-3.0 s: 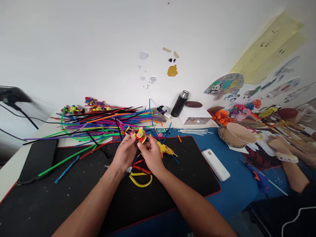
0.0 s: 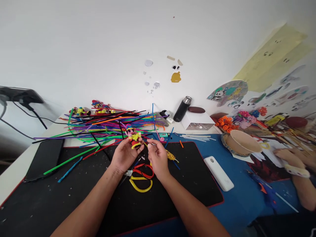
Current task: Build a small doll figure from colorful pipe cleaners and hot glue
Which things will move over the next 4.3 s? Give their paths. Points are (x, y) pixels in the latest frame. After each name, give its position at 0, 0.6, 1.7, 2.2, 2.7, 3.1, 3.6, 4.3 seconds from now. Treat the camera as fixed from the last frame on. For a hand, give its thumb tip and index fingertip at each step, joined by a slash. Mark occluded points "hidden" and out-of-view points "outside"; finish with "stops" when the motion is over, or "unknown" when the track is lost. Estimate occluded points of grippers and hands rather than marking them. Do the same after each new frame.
colorful pipe cleaner doll: (134, 138) (140, 143) (156, 144) (161, 140) (160, 138) (159, 139) (155, 140) (154, 141)
left hand: (131, 137)/(135, 136) (137, 143)/(143, 145) (157, 155)/(154, 144) (100, 118)/(91, 122) (157, 150)/(151, 139) (159, 149)/(151, 140) (158, 148)/(151, 142) (155, 149)/(150, 144)
right hand: (149, 143)/(147, 142) (151, 132)/(146, 138) (160, 127)/(156, 137) (168, 125)/(164, 134) (168, 126)/(163, 132) (167, 126)/(163, 133) (164, 128)/(160, 135) (163, 128)/(160, 135)

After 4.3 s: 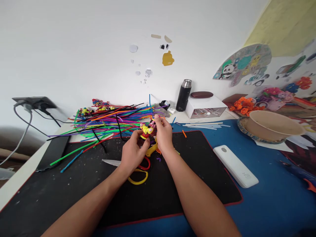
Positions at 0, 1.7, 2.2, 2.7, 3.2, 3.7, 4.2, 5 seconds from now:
left hand: (149, 138)/(145, 134) (149, 144)/(143, 132) (146, 142)/(148, 139) (148, 143)/(149, 140) (149, 141)/(139, 130) (145, 138)/(139, 132) (144, 139)/(139, 133) (141, 138)/(137, 131)

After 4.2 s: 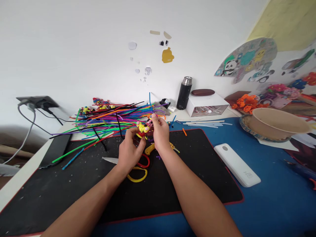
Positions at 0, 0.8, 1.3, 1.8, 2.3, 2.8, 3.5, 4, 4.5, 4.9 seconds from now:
colorful pipe cleaner doll: (145, 128) (144, 126) (144, 124) (143, 125) (141, 127) (141, 128) (141, 128) (143, 130) (135, 125) (126, 121)
left hand: (144, 138)/(139, 131) (140, 136)/(136, 130) (138, 134)/(136, 132) (136, 132)/(134, 131) (138, 132)/(134, 130) (140, 133)/(136, 130) (139, 135)/(136, 130) (142, 139)/(139, 133) (135, 134)/(134, 129) (129, 131)/(127, 128)
right hand: (152, 113)/(152, 122) (153, 112)/(152, 122) (153, 112)/(153, 122) (153, 112)/(153, 121) (151, 113)/(151, 121) (150, 113)/(150, 121) (149, 113)/(149, 121) (150, 113)/(149, 122) (150, 113)/(148, 122) (134, 124)/(138, 130)

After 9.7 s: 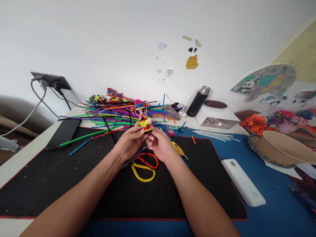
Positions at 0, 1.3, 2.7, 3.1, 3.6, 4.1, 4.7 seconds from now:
left hand: (146, 131)/(144, 128) (146, 132)/(144, 127) (144, 127)/(139, 124) (142, 127)/(139, 124) (144, 128)/(141, 126) (144, 130)/(143, 126) (141, 126)/(140, 124)
right hand: (148, 125)/(150, 132) (147, 127)/(150, 134) (150, 124)/(151, 127) (143, 131)/(147, 127) (145, 132)/(147, 129) (144, 133)/(147, 130) (145, 130)/(147, 127)

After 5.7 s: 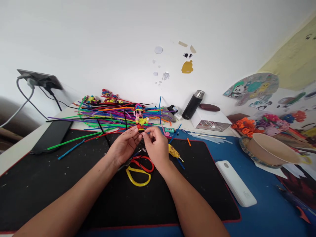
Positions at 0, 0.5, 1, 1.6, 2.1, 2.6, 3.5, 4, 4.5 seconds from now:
colorful pipe cleaner doll: (141, 118) (140, 118) (139, 117) (125, 109) (134, 117) (132, 114) (140, 117) (142, 118) (143, 119)
left hand: (139, 130)/(136, 128) (139, 129)/(136, 127) (137, 127)/(135, 126) (126, 122)/(125, 122) (133, 125)/(131, 126) (133, 125)/(131, 123) (140, 129)/(136, 125) (142, 130)/(137, 125) (144, 131)/(139, 125)
right hand: (144, 133)/(145, 134) (145, 132)/(145, 134) (150, 127)/(151, 131) (167, 119)/(165, 132) (141, 132)/(145, 134) (142, 134)/(144, 132) (141, 133)/(142, 133) (143, 134)/(143, 135) (144, 135)/(145, 137)

